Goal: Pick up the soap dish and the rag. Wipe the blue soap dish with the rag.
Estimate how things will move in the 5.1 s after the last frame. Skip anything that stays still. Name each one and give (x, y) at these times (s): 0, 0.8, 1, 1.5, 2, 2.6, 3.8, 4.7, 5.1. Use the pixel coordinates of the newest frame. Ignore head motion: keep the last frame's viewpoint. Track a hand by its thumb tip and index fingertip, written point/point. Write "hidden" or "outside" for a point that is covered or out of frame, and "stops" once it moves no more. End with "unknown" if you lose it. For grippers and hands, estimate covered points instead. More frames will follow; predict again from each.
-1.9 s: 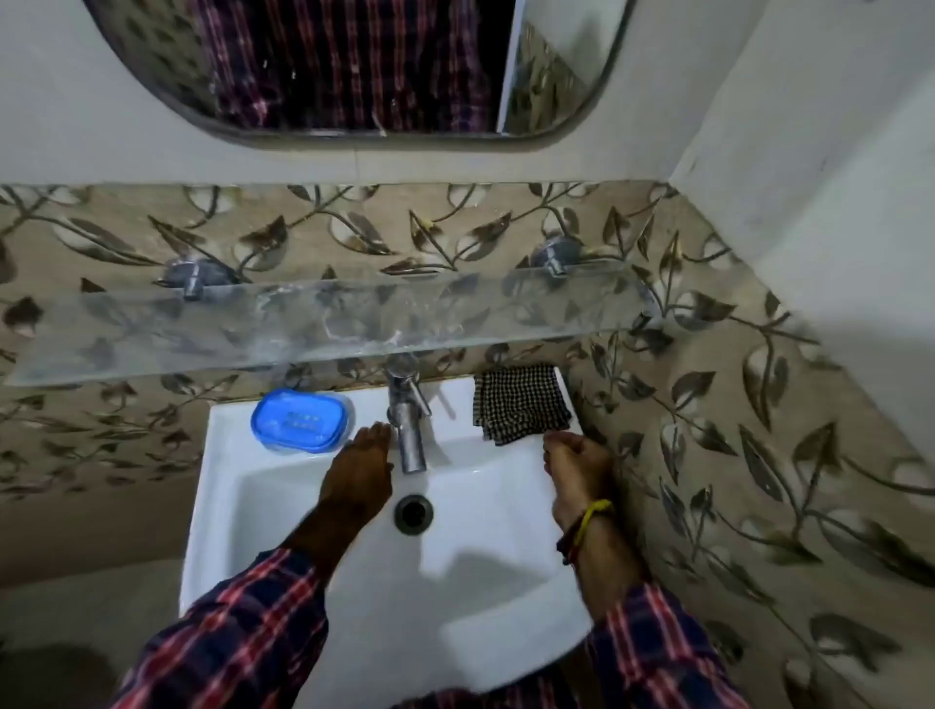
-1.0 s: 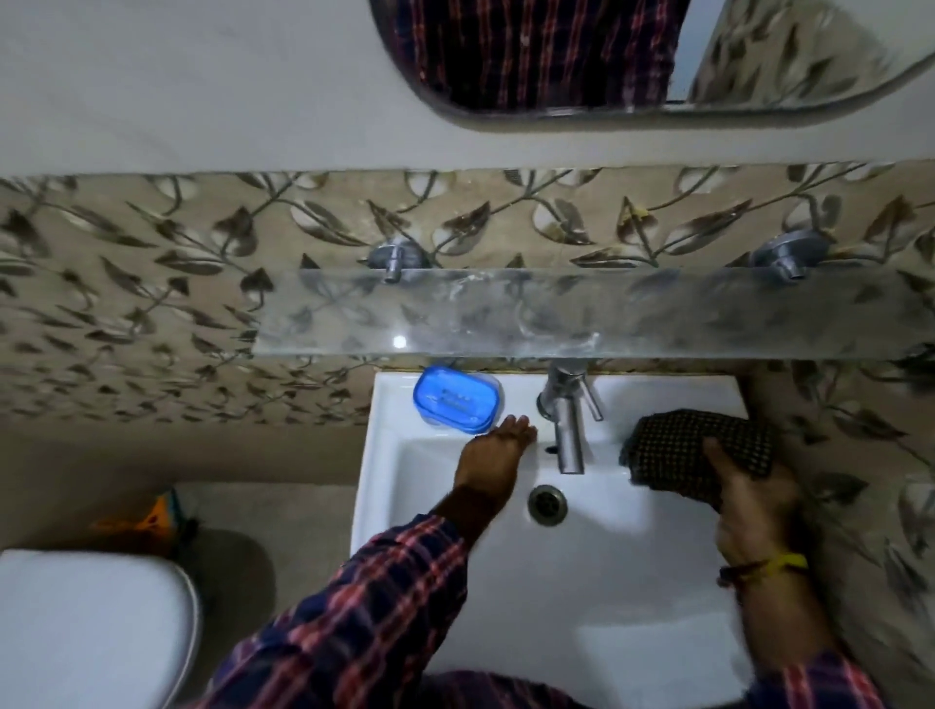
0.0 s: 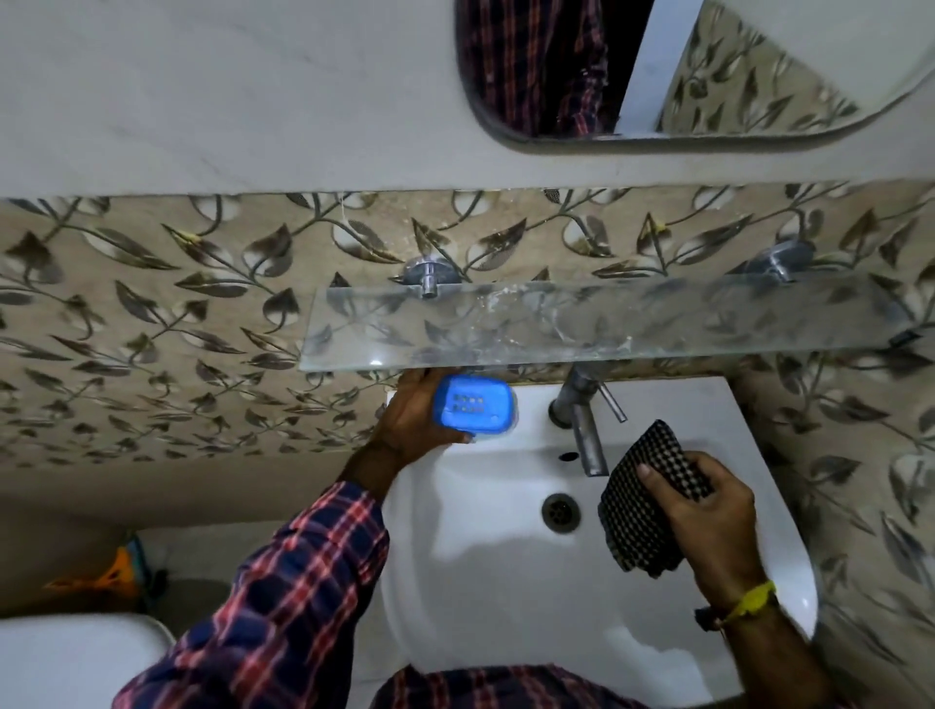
blue soap dish: (473, 405) (546, 469) (558, 465) (560, 457) (598, 465) (624, 471) (632, 433) (609, 441) (638, 462)
black and white checkered rag: (647, 498) (737, 518) (770, 516) (752, 510) (745, 500) (694, 507) (689, 564) (656, 542) (712, 558)
left hand: (473, 442)/(456, 371) (556, 509)/(517, 431) (572, 475)/(528, 419) (540, 410)/(578, 398) (566, 404)/(616, 397) (628, 411)/(660, 396) (622, 378)/(670, 378) (603, 365)/(651, 397) (670, 473)/(643, 414)
right hand: (640, 470)/(654, 467) (712, 486)/(737, 471) (751, 461)/(756, 456) (725, 443)/(745, 423) (696, 434)/(698, 418) (674, 419)/(674, 419) (629, 502)/(640, 511) (642, 543)/(623, 508) (661, 478)/(646, 460)

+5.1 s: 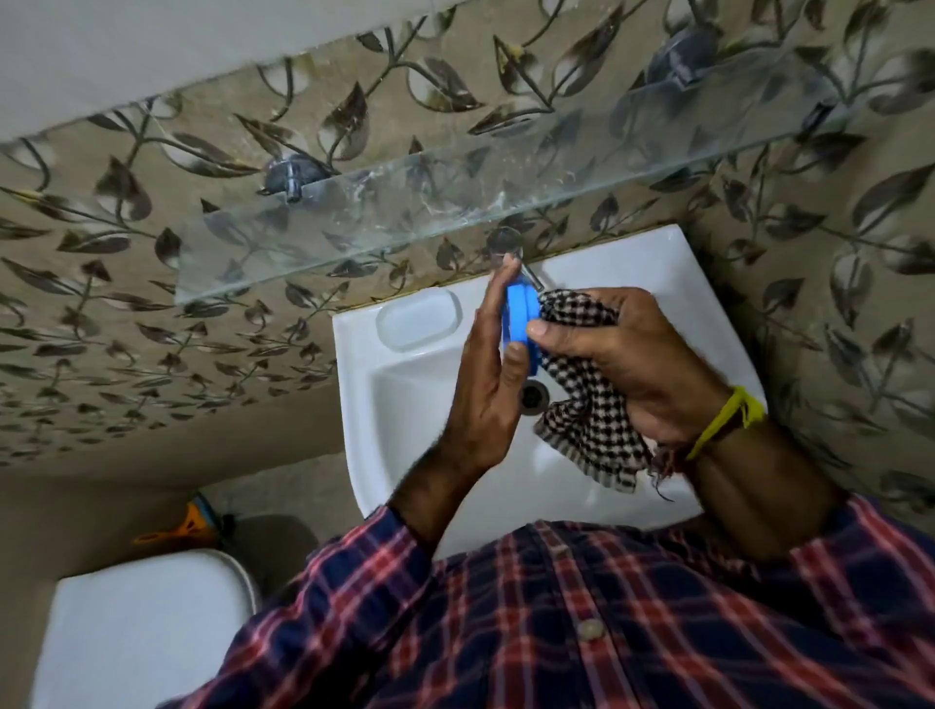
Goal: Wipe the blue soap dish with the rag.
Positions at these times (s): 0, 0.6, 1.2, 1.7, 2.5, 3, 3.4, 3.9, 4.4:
blue soap dish: (520, 322) (492, 312) (486, 307) (495, 300) (496, 300) (497, 319) (480, 334) (509, 356) (507, 388)
black and white checkered rag: (589, 398) (554, 390) (533, 382) (542, 376) (538, 353) (568, 398) (539, 382) (570, 327) (512, 369)
left hand: (524, 322)/(519, 272) (465, 263)/(506, 279) (429, 217)/(504, 266) (443, 294)/(537, 292) (447, 260)/(469, 251) (485, 315)/(493, 260) (426, 289)/(495, 265) (430, 289)/(526, 303) (454, 321)/(533, 322)
right hand: (530, 330)/(523, 318) (489, 345)/(492, 342) (482, 380)/(497, 374) (486, 337)/(492, 332) (487, 352)/(500, 344) (508, 331)/(495, 332) (481, 354)/(480, 340) (538, 320)/(546, 315) (523, 368)/(499, 349)

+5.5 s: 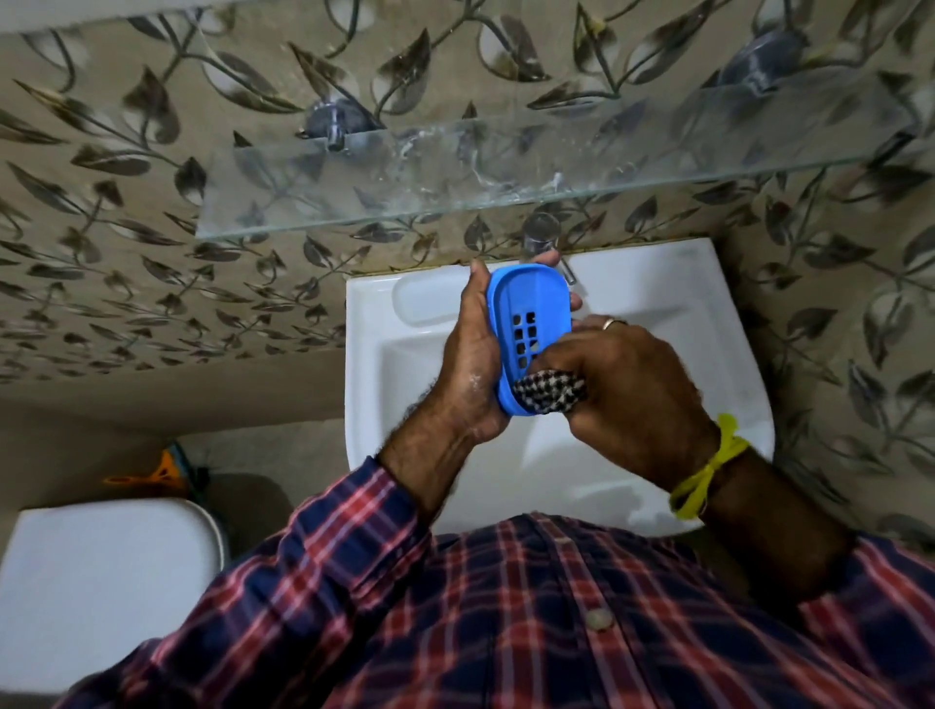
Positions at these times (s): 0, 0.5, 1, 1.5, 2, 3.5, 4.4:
blue soap dish: (529, 333) (518, 329) (518, 332) (524, 332) (517, 307) (511, 328) (536, 303)
black and white checkered rag: (549, 390) (544, 368) (547, 337) (551, 318) (535, 332) (550, 357) (568, 336)
left hand: (472, 263)/(550, 269) (465, 261)/(542, 265) (462, 254)/(539, 257) (471, 248)/(545, 250) (473, 256)/(543, 254) (471, 245)/(534, 250) (511, 240)/(566, 236)
right hand: (565, 398)/(532, 386) (555, 372)/(541, 361) (547, 348)/(548, 335) (549, 327)/(548, 314) (535, 345)/(527, 314) (554, 372)/(539, 347) (580, 333)/(571, 298)

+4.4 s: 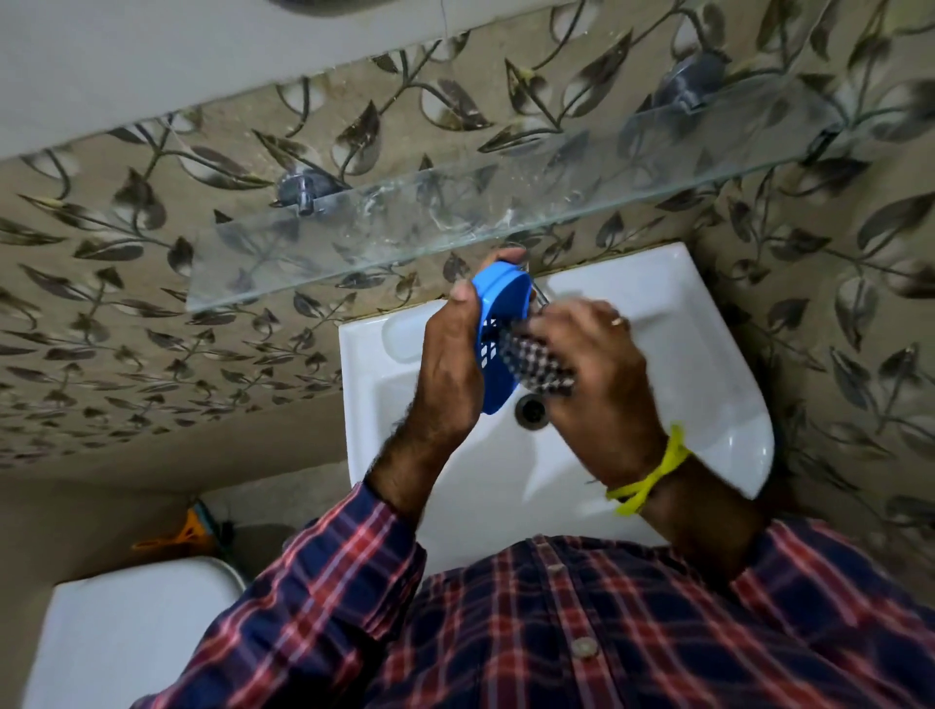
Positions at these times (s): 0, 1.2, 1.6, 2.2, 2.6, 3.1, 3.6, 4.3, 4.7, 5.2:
blue soap dish: (498, 333) (491, 418) (493, 424) (469, 347) (466, 329) (452, 317) (458, 323) (453, 388) (441, 355) (453, 358)
black and white checkered rag: (536, 360) (481, 354) (511, 367) (523, 385) (506, 401) (504, 375) (588, 310) (471, 376) (521, 387) (518, 357)
left hand: (463, 280)/(521, 267) (503, 386)/(500, 369) (504, 391)/(498, 377) (480, 315)/(465, 292) (465, 312)/(446, 293) (455, 298)/(443, 284) (466, 317)/(459, 289) (466, 369)/(469, 363) (447, 325)/(432, 310) (466, 331)/(438, 320)
right hand: (547, 354)/(533, 323) (516, 358)/(464, 338) (516, 356)/(482, 342) (549, 368)/(513, 350) (529, 399)/(503, 385) (522, 364)/(490, 354) (603, 320)/(570, 294) (496, 350)/(449, 317) (498, 370)/(497, 319) (511, 354)/(502, 300)

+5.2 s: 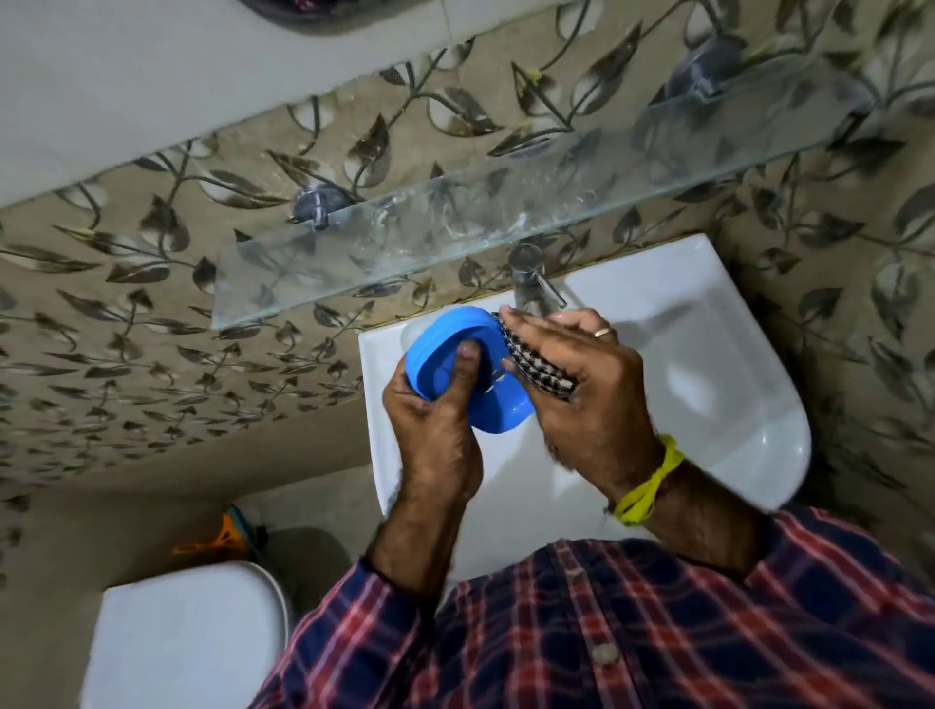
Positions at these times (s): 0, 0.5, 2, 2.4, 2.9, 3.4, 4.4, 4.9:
blue soap dish: (470, 367) (486, 380) (505, 396) (509, 384) (490, 358) (510, 373) (493, 356) (490, 388)
black and white checkered rag: (536, 363) (529, 382) (523, 352) (529, 332) (564, 348) (570, 338) (535, 345) (496, 358)
left hand: (483, 339)/(454, 329) (487, 366)/(483, 365) (524, 375)/(507, 361) (517, 362)/(504, 349) (480, 325)/(466, 309) (492, 361)/(474, 345) (441, 316)/(525, 313) (433, 331)/(508, 312)
right hand: (529, 360)/(518, 306) (556, 360)/(510, 321) (532, 353)/(490, 304) (536, 345)/(502, 291) (531, 346)/(527, 301) (568, 353)/(535, 300) (515, 348)/(507, 311) (500, 344)/(477, 314)

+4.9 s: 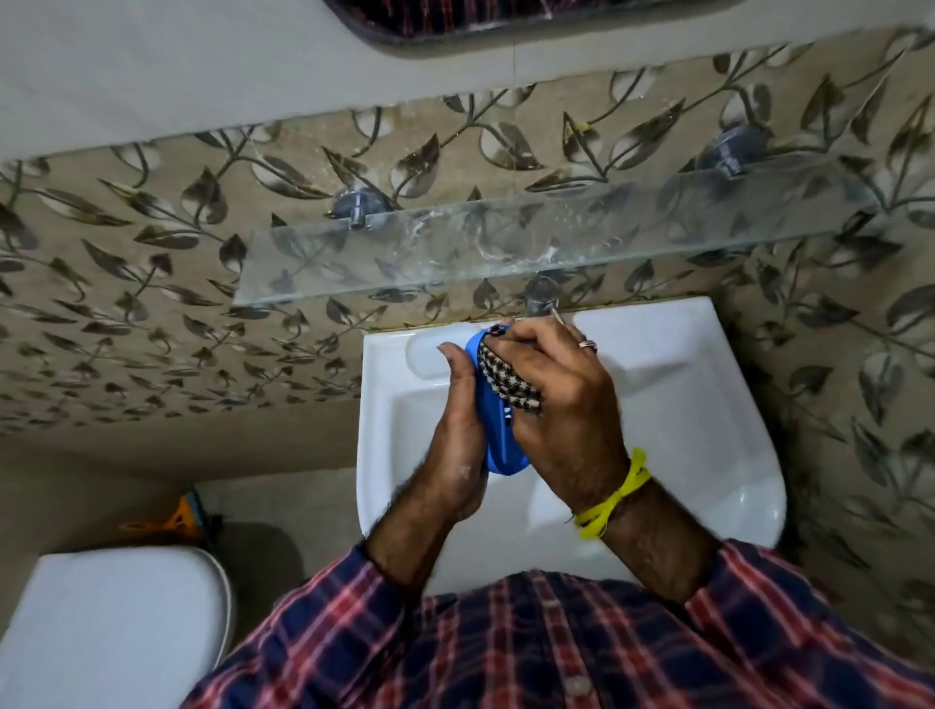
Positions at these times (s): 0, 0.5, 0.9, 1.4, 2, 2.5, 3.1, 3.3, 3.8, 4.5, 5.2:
blue soap dish: (497, 405) (508, 412) (502, 384) (495, 381) (494, 380) (503, 402) (485, 380) (486, 379) (479, 375) (462, 386) (466, 394)
black and white checkered rag: (508, 377) (515, 420) (502, 423) (543, 429) (512, 404) (512, 375) (525, 382) (533, 405) (530, 444) (535, 444) (560, 435)
left hand: (452, 341)/(525, 336) (459, 352)/(538, 364) (458, 337)/(537, 360) (439, 329)/(525, 346) (442, 325)/(529, 341) (455, 340)/(534, 352) (446, 321)/(516, 340) (453, 321)/(516, 342) (448, 319)/(496, 337) (483, 342)/(476, 338) (492, 395)/(477, 372)
right hand: (515, 364)/(498, 332) (536, 420)/(489, 385) (516, 419)/(479, 394) (565, 420)/(522, 402) (531, 399)/(500, 369) (529, 371)/(499, 339) (526, 399)/(513, 382) (536, 420)/(525, 403) (546, 446)/(496, 425) (549, 440)/(505, 434) (560, 399)/(558, 395)

